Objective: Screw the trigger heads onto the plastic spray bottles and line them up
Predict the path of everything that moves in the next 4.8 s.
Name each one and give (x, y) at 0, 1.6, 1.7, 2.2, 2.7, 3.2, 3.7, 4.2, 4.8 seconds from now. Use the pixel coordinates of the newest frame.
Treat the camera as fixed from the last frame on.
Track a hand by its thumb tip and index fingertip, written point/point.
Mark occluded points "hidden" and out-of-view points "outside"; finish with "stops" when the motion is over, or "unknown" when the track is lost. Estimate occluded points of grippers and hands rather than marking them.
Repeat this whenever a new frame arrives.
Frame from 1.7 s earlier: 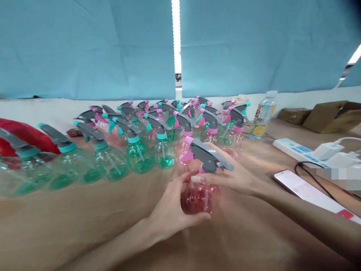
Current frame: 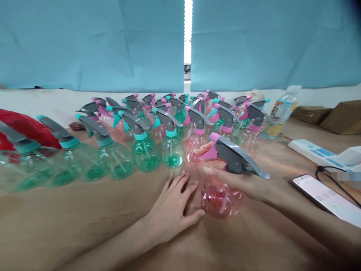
right hand: (205, 170)/(199, 154) (219, 170)/(220, 163) (220, 173)/(223, 163) (224, 171)/(242, 173) (216, 169)/(220, 171) (210, 168)/(206, 159) (209, 171)/(218, 167) (215, 170)/(216, 172) (224, 172)/(235, 167)

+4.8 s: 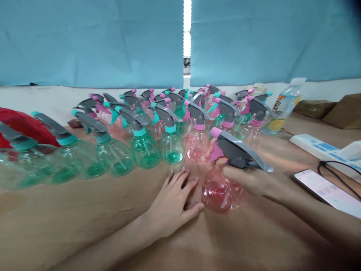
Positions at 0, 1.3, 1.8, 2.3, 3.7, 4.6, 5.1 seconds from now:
right hand: (225, 168)/(236, 163) (213, 164)/(218, 171) (227, 166)/(239, 166) unknown

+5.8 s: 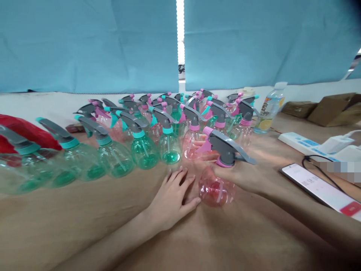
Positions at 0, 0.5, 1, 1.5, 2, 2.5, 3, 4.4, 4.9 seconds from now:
pink spray bottle with grey trigger head: (219, 180) (219, 179) (231, 178) (282, 139) (265, 131) (265, 135) stops
green spray bottle with grey trigger head: (12, 174) (12, 174) (12, 174) (12, 174) (12, 174) (12, 174) (12, 174) hidden outside
left hand: (200, 200)/(196, 179) (199, 200)/(196, 180) (208, 200)/(205, 182) (251, 193)/(245, 174) (261, 184)/(254, 168) (243, 190)/(240, 174) (163, 218)/(168, 198) unknown
right hand: (205, 161)/(212, 167) (206, 176)/(206, 160) (239, 172)/(231, 157) (290, 128)/(285, 127) (268, 121)/(266, 120) (281, 137)/(282, 128) (169, 198)/(162, 190) (39, 231)/(15, 234) (13, 261)/(37, 210)

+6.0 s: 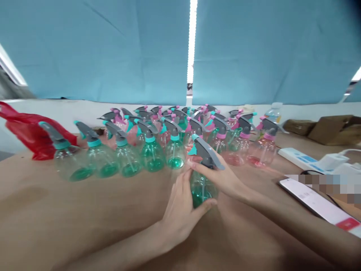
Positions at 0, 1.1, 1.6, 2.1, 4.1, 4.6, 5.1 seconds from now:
green spray bottle with grey trigger head: (204, 183) (210, 172) (211, 173) (210, 173) hidden (208, 169) (209, 168)
left hand: (216, 201)/(197, 168) (197, 203)/(199, 181) (198, 204)/(199, 184) (197, 204)/(197, 183) (192, 204)/(194, 184) stops
right hand: (192, 163)/(194, 158) (210, 163)/(210, 160) (209, 163)/(208, 167) (207, 162)/(218, 164) unknown

